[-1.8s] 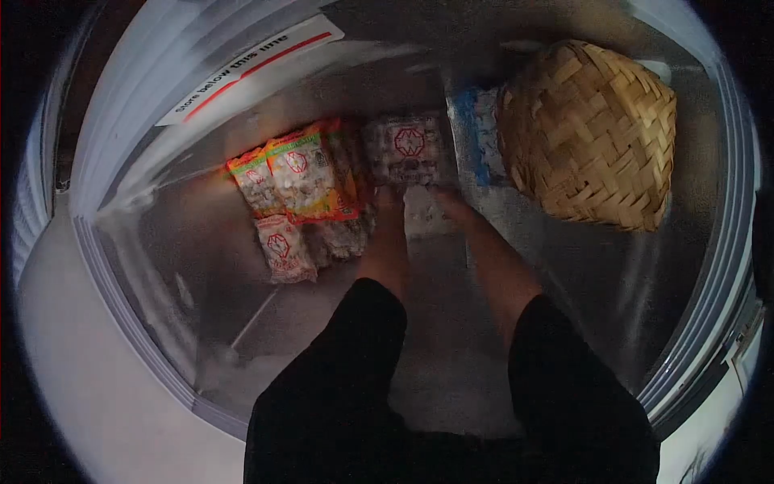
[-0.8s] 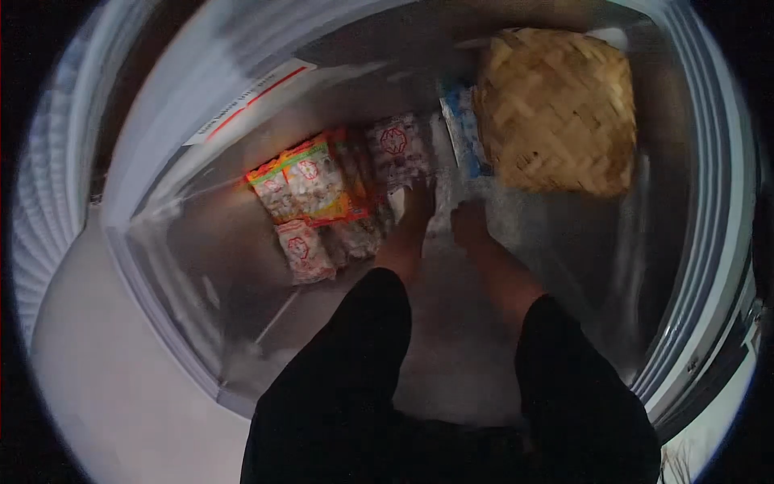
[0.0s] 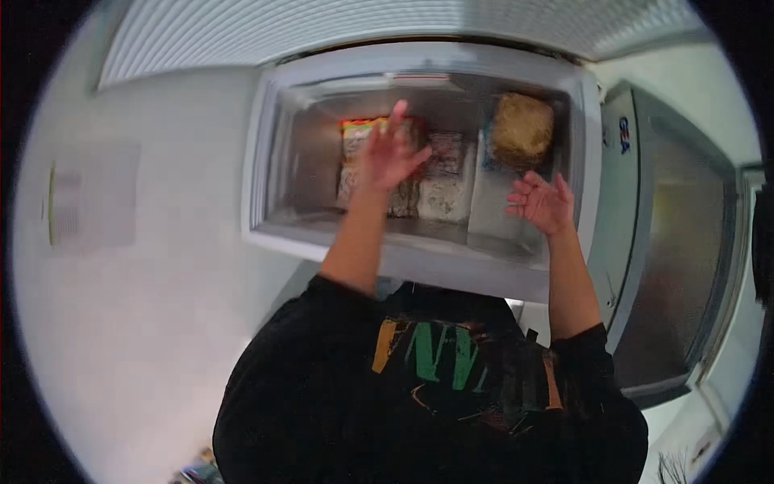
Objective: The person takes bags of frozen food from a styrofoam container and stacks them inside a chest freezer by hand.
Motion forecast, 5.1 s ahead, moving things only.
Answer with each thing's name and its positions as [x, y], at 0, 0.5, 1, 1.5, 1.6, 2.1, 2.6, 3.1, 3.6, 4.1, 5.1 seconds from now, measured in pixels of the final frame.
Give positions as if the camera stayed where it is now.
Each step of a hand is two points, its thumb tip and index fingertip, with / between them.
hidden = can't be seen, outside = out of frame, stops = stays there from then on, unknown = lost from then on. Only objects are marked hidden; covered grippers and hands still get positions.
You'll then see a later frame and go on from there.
white meatball bag with red logo: hidden [279, 406] [279, 406] [297, 368] [296, 370] [278, 383] [248, 401] [261, 217] [382, 177] [402, 195] [412, 216]
left hand: [393, 134]/[428, 122] [341, 326]/[340, 315] [298, 408]/[294, 403] [293, 367]/[272, 361] [291, 368]/[273, 362] [284, 386]/[275, 380] [252, 415]/[240, 411] [242, 245]/[233, 241] [337, 189]/[345, 175] [375, 170]/[374, 171] [387, 206]/[391, 213]
right hand: [554, 175]/[522, 177] [440, 258]/[439, 244] [420, 272]/[419, 237] [348, 255]/[341, 241] [324, 264]/[313, 256] [281, 356]/[272, 353] [288, 336]/[282, 327] [330, 251]/[328, 214] [381, 184]/[389, 170] [417, 185]/[425, 175] [420, 210]/[423, 217]

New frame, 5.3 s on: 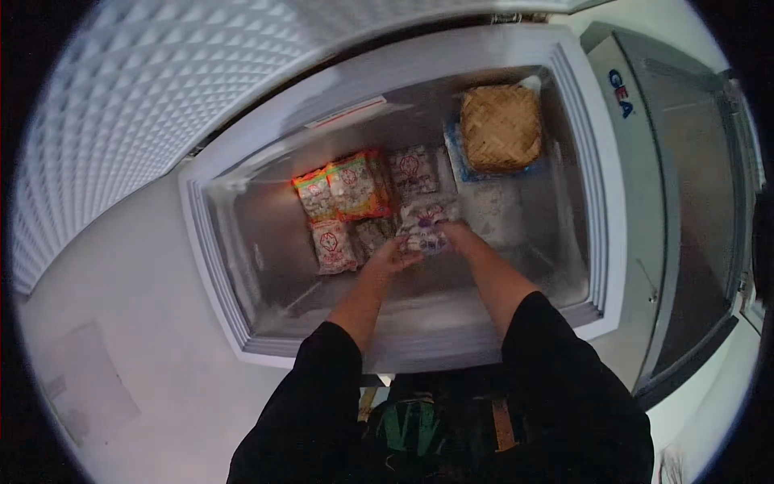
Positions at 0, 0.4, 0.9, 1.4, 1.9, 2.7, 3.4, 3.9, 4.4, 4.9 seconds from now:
white meatball bag with red logo: [427, 225] [420, 197] [417, 178] [411, 174] stops
left hand: [406, 234]/[411, 238] [408, 202]/[401, 200] [430, 195]/[424, 187] [426, 194]/[432, 179] [410, 208]/[415, 193] [374, 313]/[407, 275] [311, 412]/[311, 403] [333, 442]/[337, 443] [337, 428]/[328, 431] [339, 437]/[329, 439]
right hand: [434, 226]/[441, 228] [424, 192]/[431, 190] [432, 199]/[440, 196] [443, 212]/[450, 201] [437, 221]/[441, 213] [499, 262]/[451, 264] [386, 284]/[387, 277] [356, 354]/[357, 328] [352, 347]/[359, 315] [412, 292]/[420, 270]

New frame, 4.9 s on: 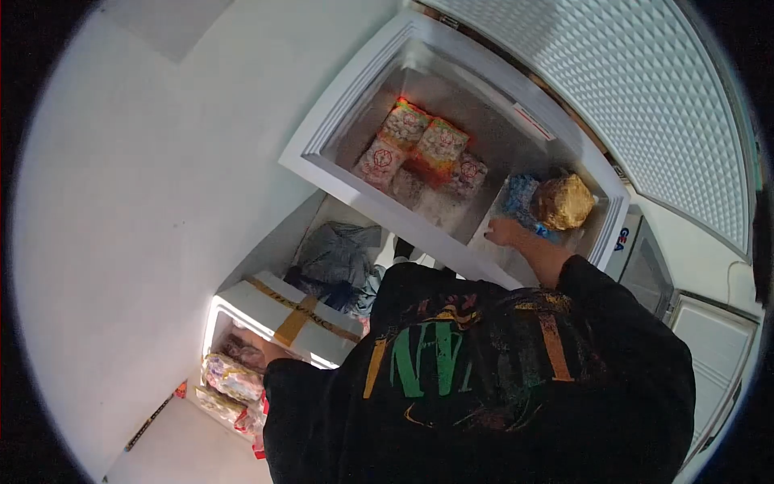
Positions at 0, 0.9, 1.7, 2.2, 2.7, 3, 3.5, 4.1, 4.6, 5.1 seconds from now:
white meatball bag with red logo: hidden [305, 221] [545, 206] [540, 216] [549, 225] [528, 221] [537, 211] [520, 208] [514, 212] [512, 204]
left hand: [267, 325]/[250, 321] [290, 245]/[258, 220] [550, 206]/[550, 173] [541, 182]/[533, 176] [552, 209]/[544, 192] [519, 203]/[514, 181] [546, 196]/[536, 174] [541, 191]/[526, 182] [521, 174]/[498, 184] [511, 173]/[503, 177]
right hand: [484, 236]/[493, 228] [440, 233]/[442, 191] [541, 226]/[541, 219] [554, 248]/[549, 234] [575, 216]/[568, 211] [545, 213]/[549, 202] [567, 199]/[562, 190] [535, 197]/[543, 189] [536, 204]/[538, 198] [525, 215]/[527, 205]

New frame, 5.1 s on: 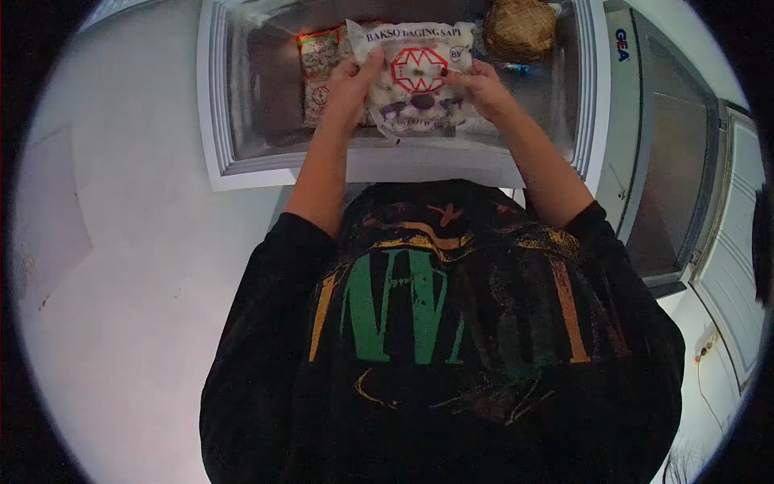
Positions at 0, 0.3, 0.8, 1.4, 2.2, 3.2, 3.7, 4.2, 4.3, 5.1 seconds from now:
white meatball bag with red logo: [415, 77] [414, 73] [413, 76] [419, 80] [422, 93] [422, 81] [424, 76] [434, 97] [435, 111] [428, 81]
left hand: [375, 52]/[383, 58] [406, 93]/[399, 82] [411, 92]/[395, 86] [417, 67]/[405, 56] [420, 75]/[402, 74] [394, 44]/[389, 54] [386, 45]/[403, 48] [423, 105]/[415, 97] [425, 111]/[418, 108] [416, 77]/[416, 85]
right hand: [442, 78]/[445, 64] [445, 76]/[444, 63] [436, 75]/[444, 73] [447, 68]/[457, 60] [436, 67]/[456, 77] [459, 51]/[454, 54] [458, 45]/[457, 47] [464, 97]/[460, 94] [459, 120]/[457, 120] [441, 83]/[445, 87]

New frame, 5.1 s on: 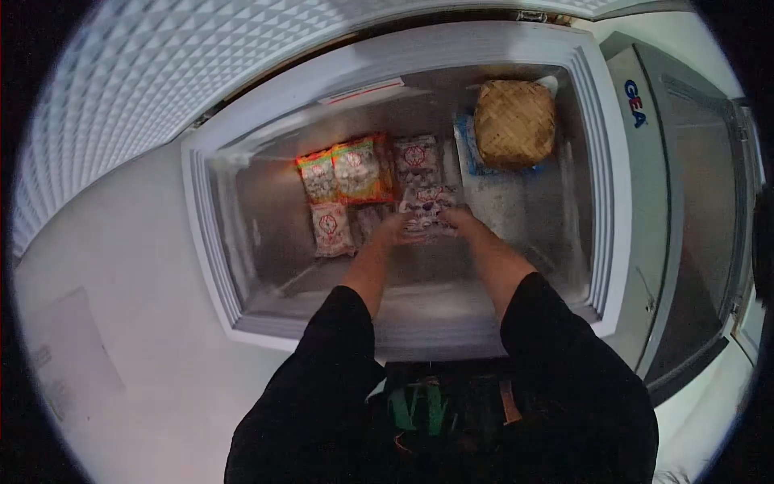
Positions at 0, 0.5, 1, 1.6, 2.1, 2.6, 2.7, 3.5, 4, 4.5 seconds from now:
white meatball bag with red logo: [426, 207] [412, 155] [416, 160] [417, 157] [416, 163] stops
white meatball bag with red logo: hidden hidden hidden hidden hidden hidden hidden outside [325, 444] [321, 436]
left hand: [410, 210]/[413, 216] [414, 178]/[402, 169] [429, 179]/[434, 166] [413, 172]/[427, 161] [412, 233]/[415, 225] [409, 287]/[405, 252] [422, 318]/[422, 292] [305, 457]/[302, 451] [318, 439]/[319, 438] [328, 431]/[323, 436]
right hand: [437, 212]/[444, 211] [419, 170]/[430, 144] [438, 196]/[449, 182] [441, 208]/[445, 202] [431, 240]/[437, 239] [517, 244]/[492, 250] [495, 259]/[497, 252] [325, 401]/[325, 398] [321, 459]/[315, 460] [342, 453]/[335, 450]

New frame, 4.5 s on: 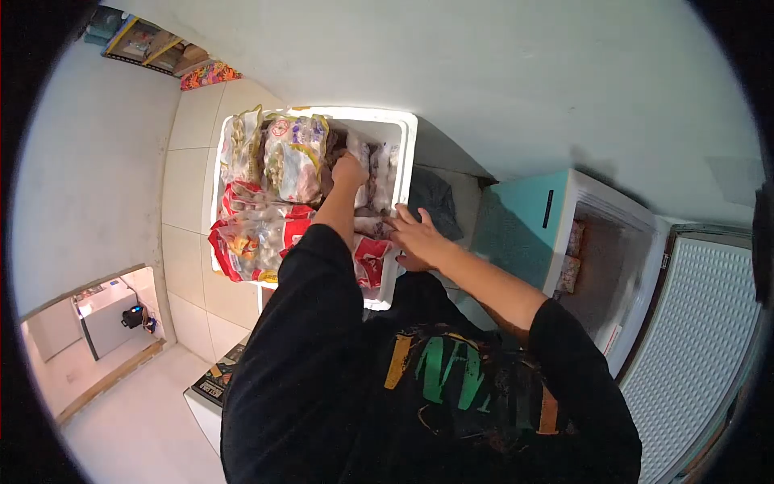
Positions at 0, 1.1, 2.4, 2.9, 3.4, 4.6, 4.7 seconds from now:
white meatball bag with red logo: [358, 163] [547, 243] [579, 283] [550, 275] [513, 262] [527, 246] [527, 246]
left hand: [359, 171]/[344, 154] [532, 288]/[559, 265] [582, 273]/[583, 268] [543, 252]/[539, 255] [508, 253]/[507, 255] [513, 258]/[521, 259] [517, 260]/[523, 260]
right hand: [402, 259]/[395, 238] [536, 293]/[531, 256] [558, 299]/[563, 297] [537, 285]/[532, 285] [515, 275]/[508, 273] [499, 274]/[498, 274] [497, 274]/[496, 274]

